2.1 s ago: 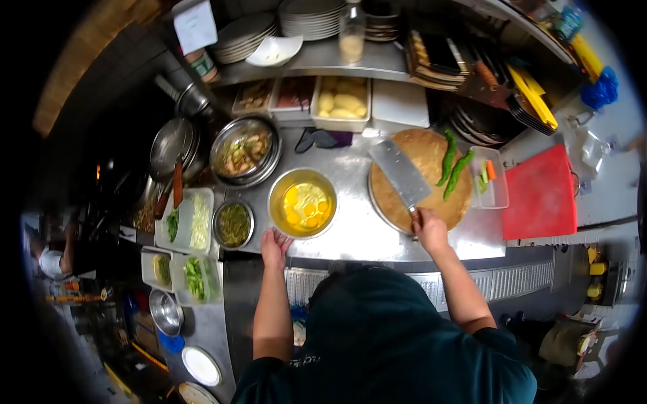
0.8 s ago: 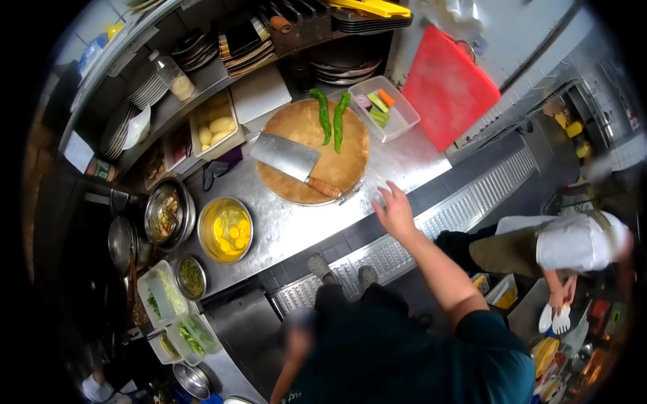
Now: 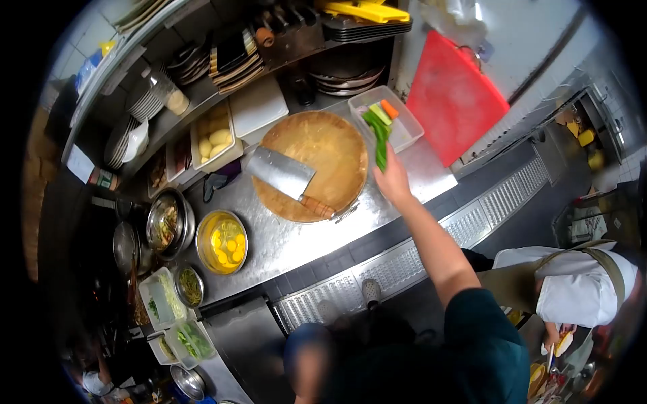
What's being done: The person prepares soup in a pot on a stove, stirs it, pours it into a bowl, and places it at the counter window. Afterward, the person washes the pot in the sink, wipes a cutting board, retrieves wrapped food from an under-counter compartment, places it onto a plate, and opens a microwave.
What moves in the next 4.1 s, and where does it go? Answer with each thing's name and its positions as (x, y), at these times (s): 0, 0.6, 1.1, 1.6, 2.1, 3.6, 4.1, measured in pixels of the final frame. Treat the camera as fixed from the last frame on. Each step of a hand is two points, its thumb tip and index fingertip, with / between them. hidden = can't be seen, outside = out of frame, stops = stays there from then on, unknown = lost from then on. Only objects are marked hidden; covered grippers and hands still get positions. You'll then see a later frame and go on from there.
cleaver with wooden handle: (283, 174) (283, 174) (276, 185) (197, 158) (247, 23) (252, 181) (263, 169)
pair of long green peppers: (379, 134) (384, 114) stops
shallow steel bowl: hidden hidden hidden outside outside (286, 0) (286, 0)
left hand: (319, 346)/(310, 342) (326, 234)/(303, 219) (289, 230)/(278, 218) (207, 230)/(191, 202) (254, 18)/(247, 18) (294, 218)/(273, 212) (272, 198)/(269, 196)
right hand: (375, 167)/(388, 142) (382, 130)/(391, 103) (348, 48)/(354, 43) outside outside outside (370, 101)/(368, 92)

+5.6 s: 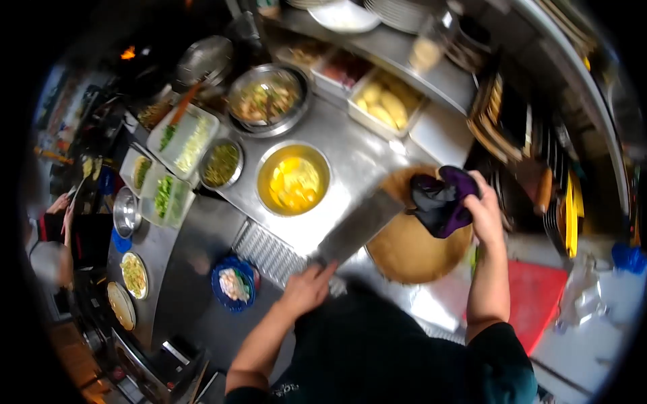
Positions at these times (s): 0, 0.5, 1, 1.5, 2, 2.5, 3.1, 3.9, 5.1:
cleaver with wooden handle: (359, 227) (421, 228) (413, 232) (393, 238) (393, 227) (395, 216) (420, 208) stops
purple and gray cloth: (443, 200) (403, 242) (405, 243) (420, 202) (440, 217) (413, 236) (461, 223) stops
steel refrigerator door: hidden hidden hidden hidden hidden hidden hidden (349, 277) (375, 302)
left hand: (325, 284)/(337, 263) (365, 270)/(379, 258) (370, 268)/(381, 260) (368, 269)/(379, 259) (370, 257)/(375, 261) (366, 256)/(370, 261) (365, 276)/(362, 260) (211, 369)/(217, 372) (290, 224)/(272, 222)
right hand: (460, 197)/(453, 182) (393, 264)/(390, 245) (408, 260)/(402, 249) (425, 215)/(421, 201) (452, 240)/(452, 226) (407, 259)/(400, 252) (414, 300)/(410, 293) (328, 277)/(317, 267) (339, 239)/(344, 236)

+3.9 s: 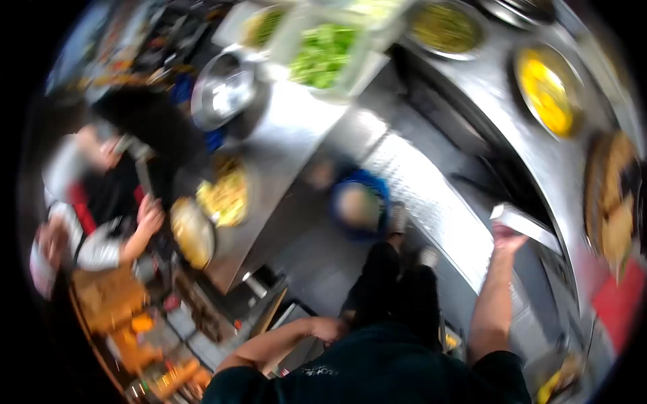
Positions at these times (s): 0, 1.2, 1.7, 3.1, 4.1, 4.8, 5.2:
steel refrigerator door: (524, 226) (528, 261) (528, 261) (528, 261) (528, 261) (528, 261) (532, 270)
plastic-wrapped block of food: hidden hidden hidden hidden (524, 182) (481, 197) (461, 253)
left hand: (343, 341)/(348, 342) (498, 144)/(489, 135) (496, 141)/(492, 129) (507, 155)/(497, 145) (502, 201)/(504, 170) (481, 200)/(478, 189) (459, 254)/(455, 239)
right hand: (532, 225)/(517, 209) (506, 177)/(511, 174) (549, 172)/(551, 167) (576, 127)/(577, 120) (532, 195)/(533, 179) (500, 229)/(512, 221) (539, 294)/(544, 301)

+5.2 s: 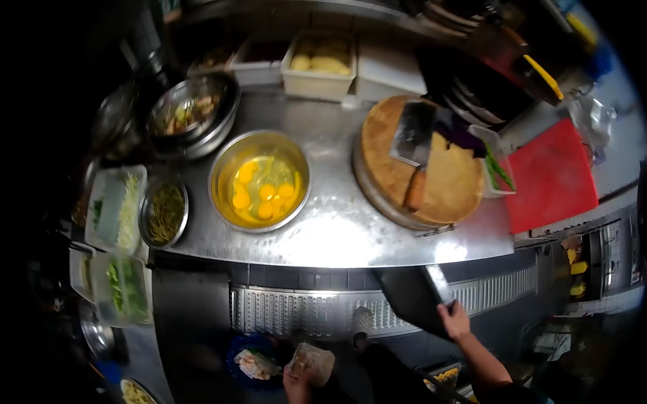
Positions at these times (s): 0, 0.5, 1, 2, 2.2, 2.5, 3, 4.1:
steel refrigerator door: (420, 296) (454, 328) hidden hidden hidden hidden hidden hidden
plastic-wrapped block of food: (312, 364) (483, 366) (519, 301) (518, 346) (514, 339) (511, 339) (510, 346) (599, 324)
left hand: (306, 367)/(301, 356) (491, 361)/(478, 334) (401, 136)/(374, 115) outside outside outside outside (582, 325)/(586, 325)
right hand: (438, 310)/(456, 302) (501, 356)/(479, 339) (536, 303)/(524, 291) (536, 355)/(523, 345) (532, 347)/(518, 341) (528, 347)/(515, 339) (523, 357)/(517, 342) (603, 327)/(599, 324)

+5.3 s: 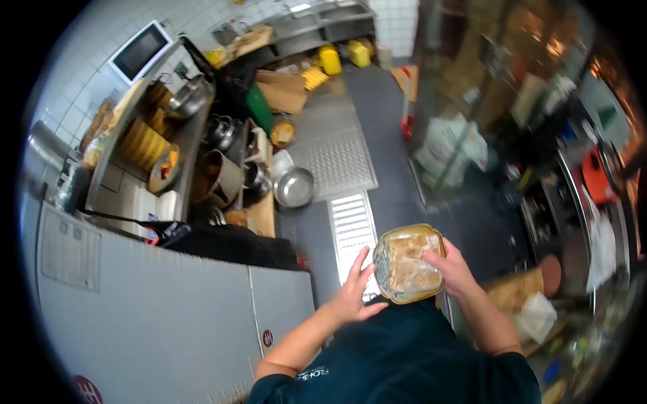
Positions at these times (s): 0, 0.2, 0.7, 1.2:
plastic-wrapped block of food: (413, 262) (361, 177) (282, 91) (253, 40)
yellow-rimmed patterned plate: (408, 265) (359, 180) (282, 92) (253, 40)
left hand: (386, 298)/(371, 262) (350, 190)/(326, 176) (273, 93)/(265, 96) (202, 35)/(198, 31)
right hand: (424, 253)/(421, 238) (365, 166)/(368, 159) (295, 82)/(289, 83) (263, 32)/(256, 35)

